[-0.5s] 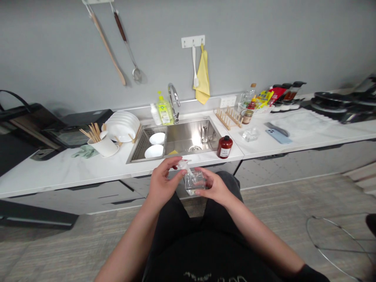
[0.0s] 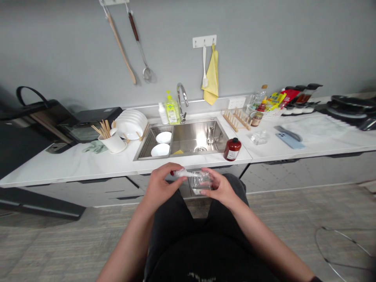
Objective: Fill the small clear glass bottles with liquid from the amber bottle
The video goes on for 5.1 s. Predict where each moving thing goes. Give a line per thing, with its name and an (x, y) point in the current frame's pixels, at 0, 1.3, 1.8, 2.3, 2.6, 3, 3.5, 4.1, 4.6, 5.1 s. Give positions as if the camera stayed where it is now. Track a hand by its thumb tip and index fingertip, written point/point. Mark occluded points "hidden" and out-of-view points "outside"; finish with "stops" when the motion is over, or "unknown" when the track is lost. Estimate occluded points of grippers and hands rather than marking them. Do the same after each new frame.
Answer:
small clear glass bottle: (201, 182) (201, 176) (200, 172) (188, 167) (182, 162) (179, 156) stops
amber bottle with white label: (232, 150) (232, 150) (232, 150) (232, 150) (232, 150) (232, 150) (230, 150) (220, 162) (203, 186) (204, 185)
white pump dispenser top: (181, 172) hidden (128, 157) stops
black bottle cap: (236, 140) (236, 140) (236, 140) (236, 140) (236, 140) (236, 140) (233, 142) (225, 153) (195, 178) (192, 179)
left hand: (185, 176)/(182, 170) (128, 160)/(124, 159) (136, 160)/(128, 155) (190, 176)/(186, 161) (184, 169)/(180, 157) (181, 162)/(178, 153) (181, 163)/(178, 153) (177, 162)/(173, 150) (199, 182)/(203, 177) (195, 180)/(195, 174)
right hand: (201, 193)/(200, 170) (201, 185)/(202, 167) (199, 180)/(200, 164) (188, 175)/(187, 159) (198, 168)/(200, 159) (225, 159)/(247, 147) (222, 153)/(236, 143) (215, 169)/(222, 153) (201, 202)/(197, 175) (199, 200)/(196, 175)

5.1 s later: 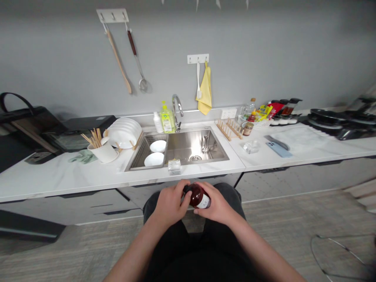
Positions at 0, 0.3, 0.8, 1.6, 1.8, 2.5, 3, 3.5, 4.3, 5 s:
small clear glass bottle: (174, 166) (174, 166) (174, 166) (174, 166) (174, 166) (175, 166) (172, 146) (177, 134) (178, 137) (177, 138)
amber bottle with white label: (199, 197) (198, 195) (198, 193) (208, 177) (209, 178) (216, 180) (197, 143) (189, 141) stops
black bottle cap: (187, 190) (186, 188) (155, 179) (113, 171) (109, 170) stops
left hand: (190, 192)/(190, 185) (189, 189)/(190, 182) (152, 175)/(158, 177) (111, 168)/(106, 168) (117, 168)/(112, 165) (178, 173)/(173, 161) (174, 153)/(170, 143) (178, 139)/(176, 131) (179, 142)/(177, 135) (179, 143)/(177, 134)
right hand: (194, 213)/(191, 186) (194, 210)/(191, 184) (198, 204)/(196, 180) (203, 188)/(208, 169) (205, 187)/(209, 169) (212, 190)/(216, 171) (195, 152)/(195, 136) (189, 145)/(187, 137) stops

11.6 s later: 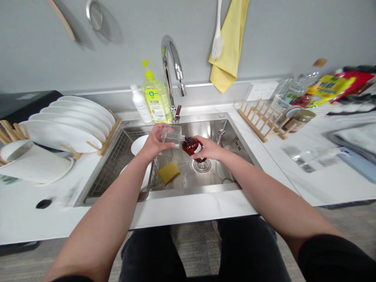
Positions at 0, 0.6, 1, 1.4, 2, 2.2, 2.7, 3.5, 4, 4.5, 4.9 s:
left hand: (176, 146)/(167, 127) (175, 145)/(168, 124) (175, 145)/(168, 122) (175, 144)/(169, 121) (175, 144)/(168, 120) (175, 145)/(168, 120) (175, 145)/(168, 120) (177, 145)/(169, 118) (177, 145)/(170, 118) (177, 145)/(171, 116) (178, 142)/(172, 112)

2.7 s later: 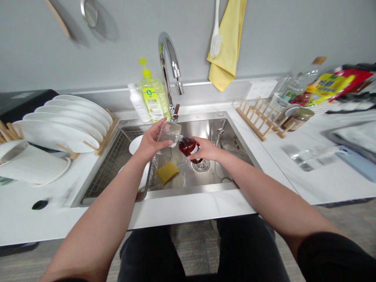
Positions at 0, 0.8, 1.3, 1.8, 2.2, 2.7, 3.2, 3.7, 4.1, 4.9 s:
small clear glass bottle: (170, 133) (170, 132) (170, 133) (170, 132) (171, 130) (173, 126) (177, 123) (182, 118) (184, 116) (190, 113)
left hand: (173, 144)/(166, 119) (174, 144)/(166, 117) (175, 144)/(168, 117) (174, 144)/(168, 115) (175, 141)/(169, 111) (177, 139)/(171, 108) (180, 137)/(175, 103) (184, 134)/(182, 98) (185, 133)/(185, 96) (191, 130)/(193, 92)
right hand: (188, 159)/(186, 145) (186, 160)/(184, 145) (186, 160)/(184, 144) (185, 160)/(183, 143) (185, 160)/(182, 141) (185, 159)/(182, 140) (185, 157)/(183, 137) (185, 156)/(183, 135) stops

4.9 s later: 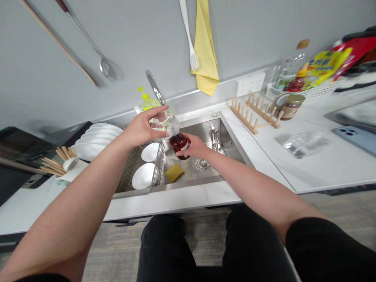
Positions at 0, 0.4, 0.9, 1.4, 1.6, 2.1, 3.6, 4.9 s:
small clear glass bottle: (168, 124) (170, 122) (171, 122) (172, 122) (172, 122) (162, 129) (144, 181) (164, 237)
amber bottle with white label: (179, 144) (179, 144) (179, 144) (179, 145) (179, 145) (179, 146) (273, 175) (274, 175)
left hand: (170, 136)/(169, 108) (171, 135)/(172, 107) (171, 135)/(174, 107) (171, 136)/(174, 109) (170, 136)/(174, 110) (163, 141)/(157, 116) (148, 189)/(141, 172) (147, 266)/(141, 219)
right hand: (176, 155)/(175, 138) (176, 154)/(175, 138) (176, 154)/(175, 138) (176, 155)/(175, 139) (176, 155)/(175, 139) (176, 157)/(174, 139) (261, 181)/(276, 157) (158, 268)/(169, 217)

